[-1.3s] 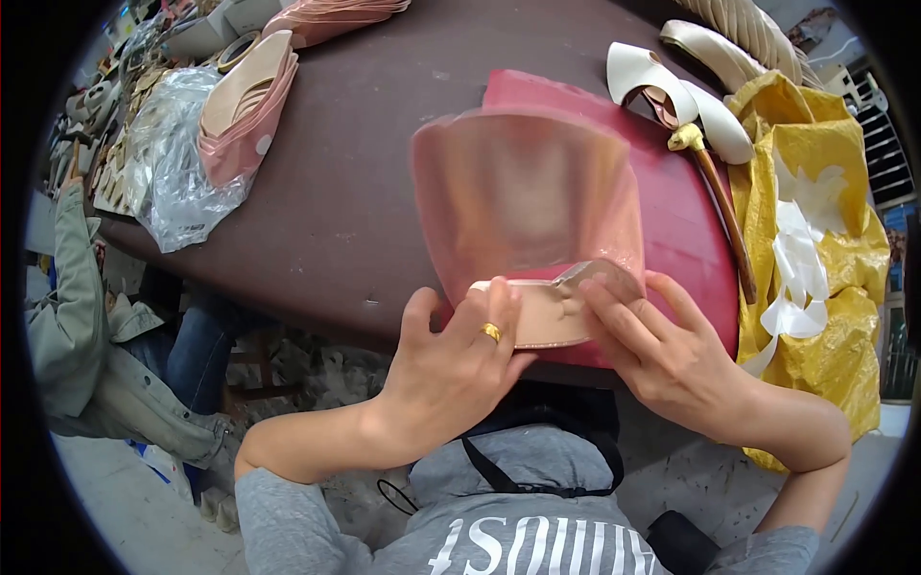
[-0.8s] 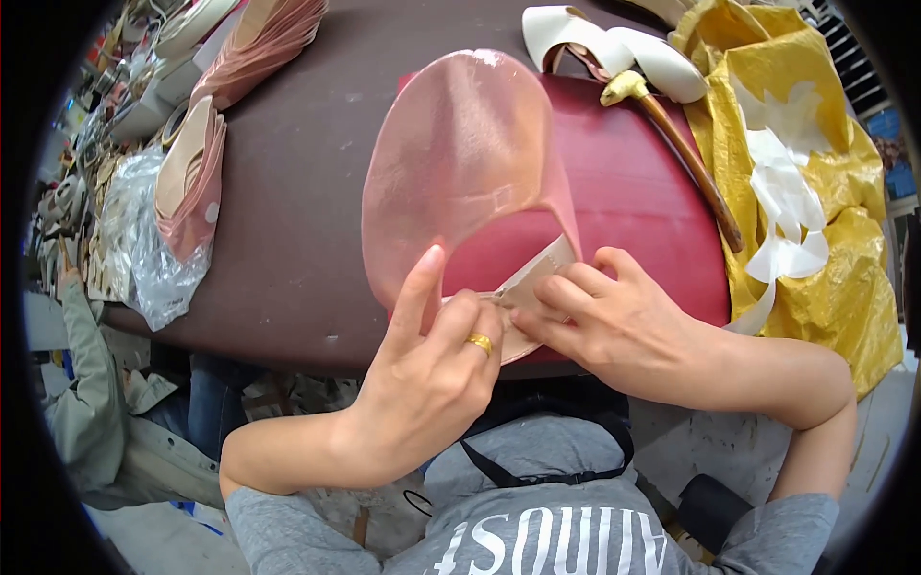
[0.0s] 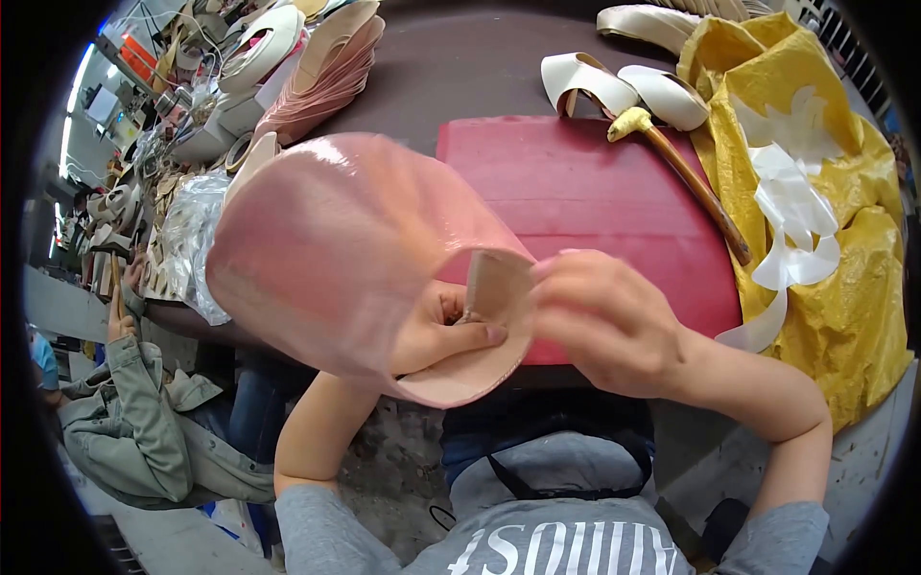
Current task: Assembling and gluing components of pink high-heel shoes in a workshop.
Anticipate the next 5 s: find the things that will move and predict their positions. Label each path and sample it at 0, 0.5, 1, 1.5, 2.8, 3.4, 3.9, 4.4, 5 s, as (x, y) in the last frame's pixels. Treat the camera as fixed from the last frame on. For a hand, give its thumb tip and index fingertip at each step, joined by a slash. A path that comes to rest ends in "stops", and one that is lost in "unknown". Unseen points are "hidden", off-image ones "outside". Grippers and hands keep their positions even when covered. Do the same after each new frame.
glossy pink shoe upper with beige lining: (367, 266) (413, 344) (417, 325) (398, 235) (497, 214) (518, 228) (557, 204) (577, 222) (592, 251)
hammer with yellow-taped head and wooden handle: (671, 160) (671, 160) (671, 160) (671, 160) (589, 334) (632, 257) (675, 265) (690, 299) (649, 382)
left hand: (474, 341)/(482, 330) (480, 331)/(486, 313) (498, 328)/(502, 311) (491, 280)/(467, 218) (480, 292)/(427, 201) (507, 288)/(460, 199) (544, 296)/(558, 274) (570, 303)/(594, 293) (561, 341)/(578, 335)
right hand: (531, 326)/(524, 312) (557, 300)/(551, 300) (559, 276)/(557, 281) (560, 275)/(561, 289) (557, 257)/(541, 224) (592, 228)/(580, 211) (647, 246)/(641, 229) (680, 279)/(673, 258) (635, 308)/(623, 269)

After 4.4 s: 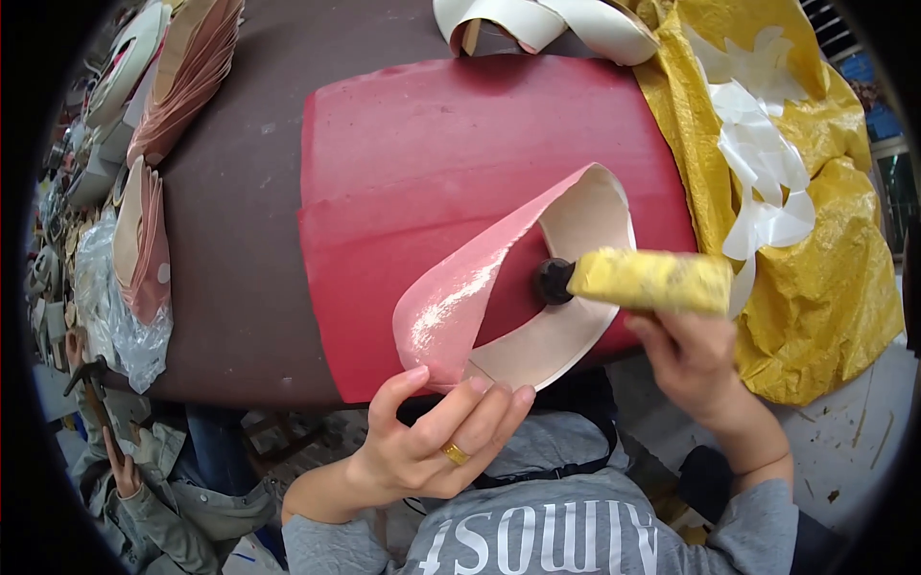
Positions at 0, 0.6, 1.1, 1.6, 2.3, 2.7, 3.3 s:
glossy pink shoe upper with beige lining: (489, 266) (517, 295) (446, 267) (515, 206) (351, 165) (318, 191) (285, 341)
hammer with yellow-taped head and wooden handle: (651, 287) (603, 418) (798, 344) (797, 304) (507, 212) (477, 245) (450, 362)
left hand: (492, 396)/(523, 389) (489, 428)/(509, 420) (553, 349)/(569, 306) (471, 312)/(478, 279) (332, 233)/(337, 221) (277, 270)/(283, 254) (301, 401)/(294, 367)
right hand: (649, 329)/(641, 301) (586, 401)/(565, 372) (728, 426)/(749, 385) (785, 377)/(802, 320) (522, 276)/(492, 221) (487, 306)/(446, 255) (423, 384)/(374, 349)

